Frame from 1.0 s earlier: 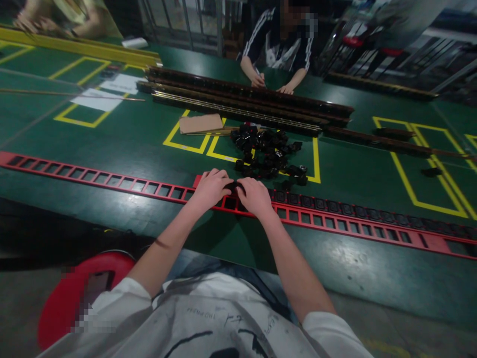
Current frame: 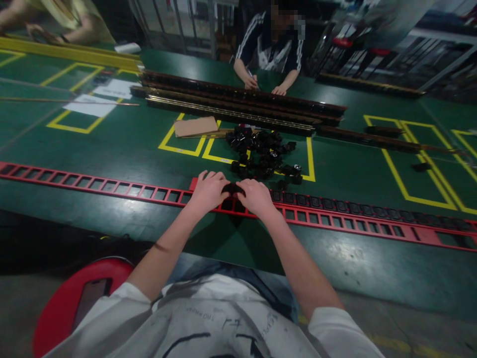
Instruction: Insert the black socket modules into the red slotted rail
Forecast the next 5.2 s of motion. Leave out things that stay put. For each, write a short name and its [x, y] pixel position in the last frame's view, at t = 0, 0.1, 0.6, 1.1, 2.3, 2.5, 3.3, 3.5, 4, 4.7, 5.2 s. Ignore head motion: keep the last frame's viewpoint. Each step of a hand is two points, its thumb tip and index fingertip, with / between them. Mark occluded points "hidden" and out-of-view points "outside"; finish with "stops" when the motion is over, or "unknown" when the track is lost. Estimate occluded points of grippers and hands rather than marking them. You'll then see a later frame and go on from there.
red slotted rail with black sockets: [449, 223] [451, 222] [445, 221] [468, 227] outside outside [473, 227] [473, 231] outside [414, 222] [369, 214]
left hand: [228, 191]/[230, 186] [234, 192]/[236, 186] [240, 193]/[244, 186] [257, 197]/[261, 191] [277, 202]/[279, 195] [281, 203]/[283, 196] [296, 204]/[292, 201] [298, 205]/[294, 201] [312, 208]/[307, 200] [273, 200]/[271, 193] [232, 194]/[234, 186]
right hand: [238, 193]/[236, 184] [242, 194]/[239, 185] [250, 195]/[248, 186] [265, 197]/[261, 190] [301, 205]/[294, 195] [303, 206]/[295, 195] [321, 206]/[314, 198] [323, 207]/[316, 199] [330, 211]/[324, 198] [294, 204]/[290, 193] [253, 197]/[252, 187]

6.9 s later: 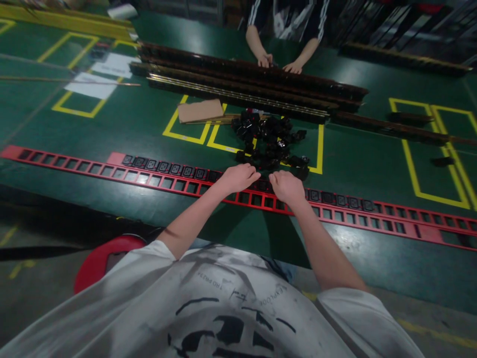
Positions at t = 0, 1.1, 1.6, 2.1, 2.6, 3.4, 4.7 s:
red slotted rail with black sockets: [361, 205] [371, 206] [364, 204] [324, 196] [252, 173] [238, 176] [236, 188]
empty red slotted rail: [238, 197] [238, 197] [238, 197] [238, 197] [238, 197] [234, 197] [234, 209]
left hand: [259, 175]/[252, 179] [271, 194]/[271, 182] [269, 195]/[268, 179] [226, 185]/[232, 169] [241, 198]/[246, 178] [247, 209]/[246, 191] [215, 212]/[211, 210]
right hand: [270, 175]/[272, 182] [384, 207]/[385, 208] [398, 199]/[400, 200] [365, 196]/[363, 198] [293, 168]/[289, 169] [274, 173]/[274, 178] [280, 230]/[279, 227]

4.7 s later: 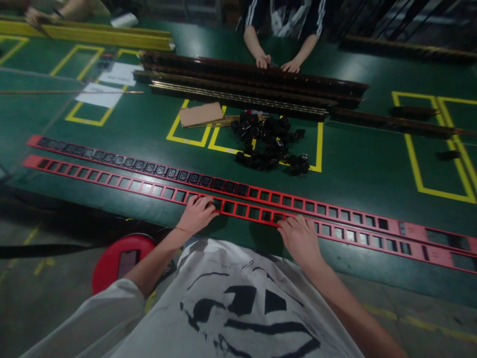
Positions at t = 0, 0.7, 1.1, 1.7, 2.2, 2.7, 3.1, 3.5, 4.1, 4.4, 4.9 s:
left hand: [216, 211]/[213, 209] [201, 211]/[196, 212] [201, 221]/[202, 217] [203, 244]/[215, 242] [200, 238]/[218, 242] [197, 236]/[217, 244] [198, 231]/[217, 241] [202, 234]/[217, 241] [200, 232]/[216, 239] [201, 233]/[217, 240] [204, 235]/[217, 240]
right hand: [279, 227]/[278, 223] [262, 228]/[261, 225] [270, 238]/[263, 229] [285, 269]/[269, 261] [293, 260]/[271, 260] [290, 261]/[271, 257] [290, 261]/[270, 257] [288, 258]/[268, 256] [291, 263]/[272, 262] stops

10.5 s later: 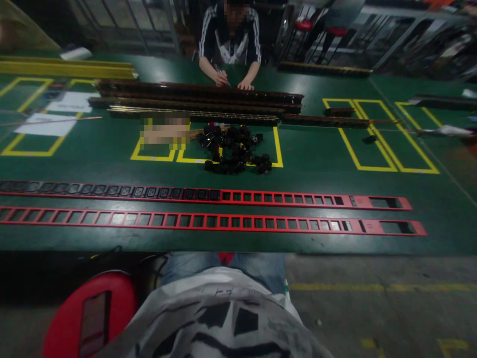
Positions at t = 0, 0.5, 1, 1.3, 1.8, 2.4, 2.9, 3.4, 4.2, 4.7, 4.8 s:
black socket module: hidden [265, 182] [263, 170] [257, 174] [251, 181] [250, 183] [226, 198] [240, 191] [226, 194] stops

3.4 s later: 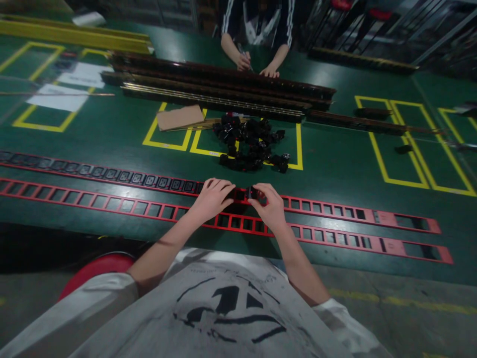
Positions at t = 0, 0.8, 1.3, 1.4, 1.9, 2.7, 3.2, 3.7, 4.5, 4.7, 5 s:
black socket module: [257, 195] [240, 195] stops
black socket module: hidden hidden hidden hidden hidden hidden hidden [250, 173] [259, 193] [253, 195] [253, 195]
left hand: [231, 199]/[236, 188] [230, 198]/[235, 187] [219, 197]/[222, 186] [219, 196]/[222, 187] [235, 199]/[240, 189] stops
right hand: [248, 198]/[250, 189] [239, 199]/[238, 189] [239, 199]/[237, 189] [238, 199]/[237, 189] [242, 200]/[238, 191] [243, 199]/[240, 192] [248, 183]/[243, 175] [249, 178]/[245, 169] [246, 196]/[253, 189] [242, 199]/[250, 192] [243, 200]/[249, 191]

